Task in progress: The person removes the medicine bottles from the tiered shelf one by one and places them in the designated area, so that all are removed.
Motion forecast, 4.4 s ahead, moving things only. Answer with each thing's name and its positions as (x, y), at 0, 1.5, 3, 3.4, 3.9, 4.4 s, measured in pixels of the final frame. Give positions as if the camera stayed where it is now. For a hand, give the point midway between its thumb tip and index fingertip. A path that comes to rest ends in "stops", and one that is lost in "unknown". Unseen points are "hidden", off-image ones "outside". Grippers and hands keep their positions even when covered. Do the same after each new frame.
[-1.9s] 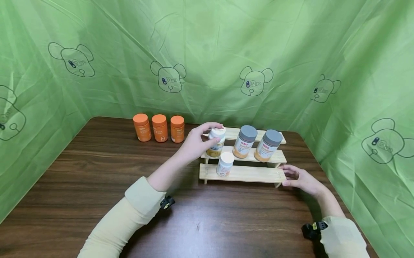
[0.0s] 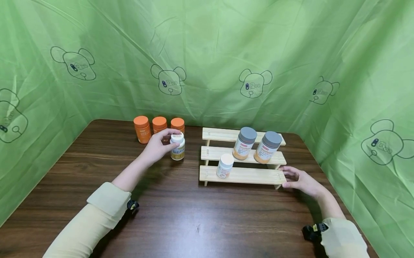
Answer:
left hand: (177, 138) (177, 136) (216, 135) (230, 138) (241, 139) (247, 137)

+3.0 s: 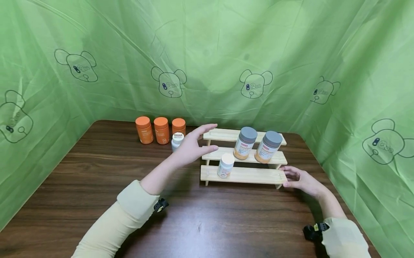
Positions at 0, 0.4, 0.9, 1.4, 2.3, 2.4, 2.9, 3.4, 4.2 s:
gray-capped bottle with white and orange label: (245, 143) (245, 143) (245, 143) (245, 144) (245, 144) (245, 144) (244, 139) (237, 136) (219, 132)
left hand: (216, 135) (230, 138) (241, 139) (247, 137) (248, 136) (248, 135) (246, 130) (239, 126) (219, 121)

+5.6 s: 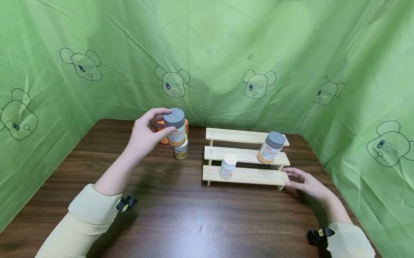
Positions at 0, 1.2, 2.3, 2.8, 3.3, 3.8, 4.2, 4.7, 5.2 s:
gray-capped bottle with white and orange label: (175, 128) (164, 136) (163, 143) stops
left hand: (171, 119) (156, 130) (158, 137) (156, 135) (155, 128) (165, 124) (176, 120) (193, 118) (215, 122)

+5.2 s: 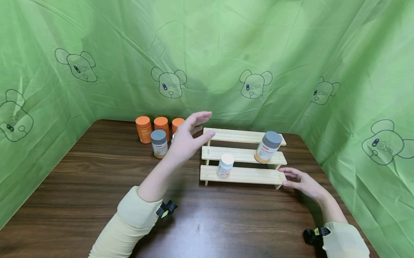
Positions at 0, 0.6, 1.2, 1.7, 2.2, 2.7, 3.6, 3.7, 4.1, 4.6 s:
left hand: (212, 122) (243, 132) (261, 135) (270, 136) (275, 138) (274, 138) (275, 136) (276, 136) (275, 136) (271, 133)

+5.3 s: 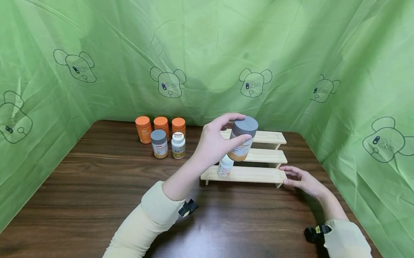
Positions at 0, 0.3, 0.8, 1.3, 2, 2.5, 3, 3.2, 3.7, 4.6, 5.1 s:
gray-capped bottle with white and orange label: (242, 139) (232, 139) (215, 140) (193, 139) (161, 145) (144, 144) (141, 145) stops
left hand: (247, 126) (236, 126) (216, 128) (192, 130) (158, 136) (141, 136) (137, 137) (136, 137) (135, 136) (139, 131) (149, 128)

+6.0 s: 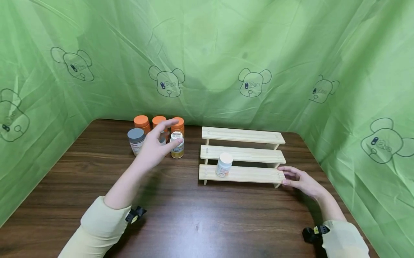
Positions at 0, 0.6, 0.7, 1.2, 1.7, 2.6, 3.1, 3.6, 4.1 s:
small white bottle with pale label: (224, 165) (224, 165) (224, 165) (224, 165) (224, 164) (224, 165) (221, 167) (214, 167) (203, 165)
left hand: (178, 130) (203, 141) (205, 143) (218, 153) (225, 157) (226, 160) (224, 162) (217, 161) (205, 158)

